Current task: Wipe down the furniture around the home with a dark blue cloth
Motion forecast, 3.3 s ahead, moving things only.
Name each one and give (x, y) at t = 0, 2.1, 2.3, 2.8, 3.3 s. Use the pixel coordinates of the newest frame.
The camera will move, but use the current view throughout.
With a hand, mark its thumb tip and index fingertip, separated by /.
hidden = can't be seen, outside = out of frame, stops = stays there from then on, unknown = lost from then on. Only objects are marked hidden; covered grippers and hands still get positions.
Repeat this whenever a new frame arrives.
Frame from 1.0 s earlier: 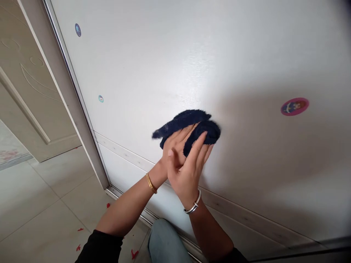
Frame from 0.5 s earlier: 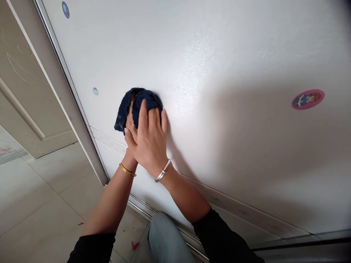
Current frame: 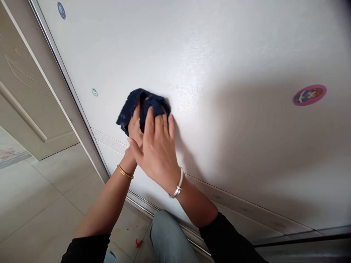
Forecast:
dark blue cloth: (144, 108) (100, 67) (110, 85) (105, 65) (131, 139)
left hand: (152, 122)/(151, 101) (123, 77)/(120, 62) (128, 89)/(124, 71) (130, 82)/(120, 56) (140, 143)/(137, 128)
right hand: (130, 134)/(144, 105) (106, 100)/(113, 72) (106, 108)/(111, 80) (104, 101)/(115, 73) (123, 155)/(133, 136)

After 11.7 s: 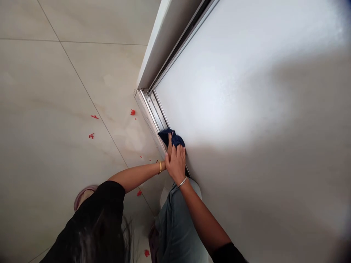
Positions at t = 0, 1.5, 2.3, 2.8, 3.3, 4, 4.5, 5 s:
dark blue cloth: (173, 140) (177, 155) (153, 140) (134, 128) (145, 108) (168, 188) (134, 115) (139, 151)
right hand: (166, 151)/(171, 142) (190, 167)/(185, 156) unknown

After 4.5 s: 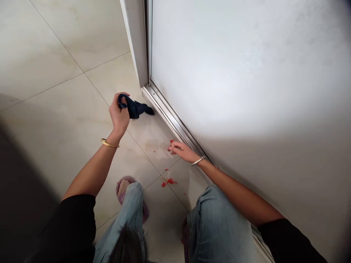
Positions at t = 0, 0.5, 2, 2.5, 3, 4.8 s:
dark blue cloth: (134, 107) (145, 140) (169, 118) (185, 143) (148, 91) (195, 155)
left hand: (124, 97)/(130, 98) (152, 124)/(148, 122) unknown
right hand: (168, 148)/(173, 152) (149, 140)/(150, 137) (169, 131)/(170, 120) (187, 153)/(185, 143) (152, 101)/(150, 93) (197, 165)/(192, 159)

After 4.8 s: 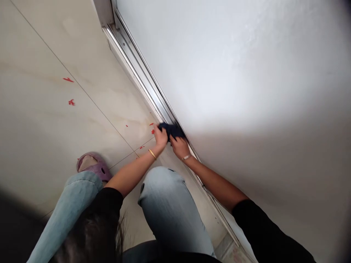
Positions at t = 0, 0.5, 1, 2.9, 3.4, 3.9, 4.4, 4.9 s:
dark blue cloth: (171, 131) (181, 146) (156, 109) (165, 119) (197, 170) (174, 131) (204, 177) (203, 178)
left hand: (162, 126)/(160, 125) (173, 142)/(173, 140) (149, 103)/(152, 106) (158, 118)/(161, 119) (193, 165)/(192, 165) (170, 134)/(173, 129) (201, 181)/(206, 177) (199, 181)/(199, 181)
right hand: (172, 141)/(168, 135) (181, 157)/(177, 152) (156, 121)/(156, 114) (166, 131)/(165, 126) (196, 176)/(191, 175) (173, 140)/(171, 136) (202, 187)/(199, 184) (205, 186)/(201, 181)

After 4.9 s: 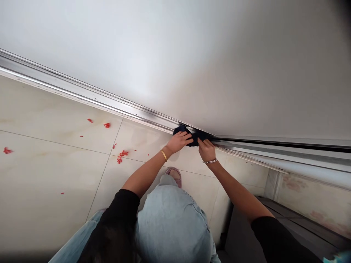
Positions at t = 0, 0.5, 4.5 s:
dark blue cloth: (193, 136) (171, 134) hidden
left hand: (189, 141)/(191, 141) (161, 134)/(167, 134) unknown
right hand: (201, 142)/(196, 140) (178, 139)/(173, 140) unknown

